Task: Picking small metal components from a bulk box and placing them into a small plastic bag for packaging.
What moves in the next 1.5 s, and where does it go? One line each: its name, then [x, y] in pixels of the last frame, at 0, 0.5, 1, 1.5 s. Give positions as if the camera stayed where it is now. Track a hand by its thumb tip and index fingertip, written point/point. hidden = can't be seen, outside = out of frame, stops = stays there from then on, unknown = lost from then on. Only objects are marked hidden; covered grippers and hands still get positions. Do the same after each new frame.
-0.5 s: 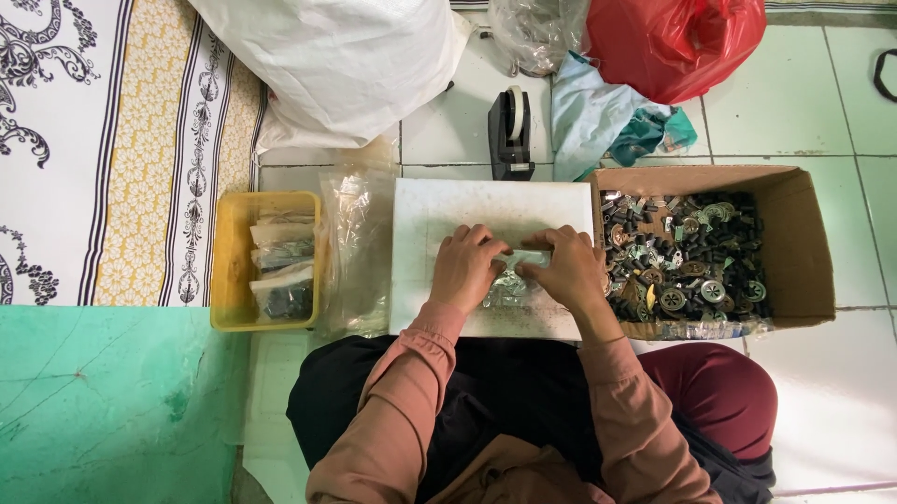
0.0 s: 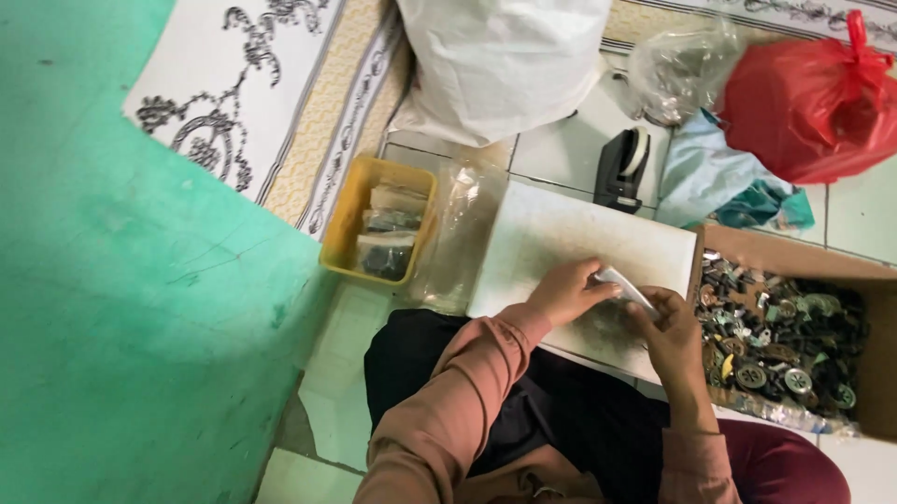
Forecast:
small clear plastic bag of metal parts: [619, 298] [472, 253] [396, 224] [437, 229]
left hand: [620, 290]/[608, 280] [459, 234]/[456, 220] [379, 214]/[365, 206] [533, 238]/[527, 202]
right hand: [624, 307]/[639, 292] [508, 260]/[516, 236] [472, 243]/[480, 214] [623, 378]/[616, 363]

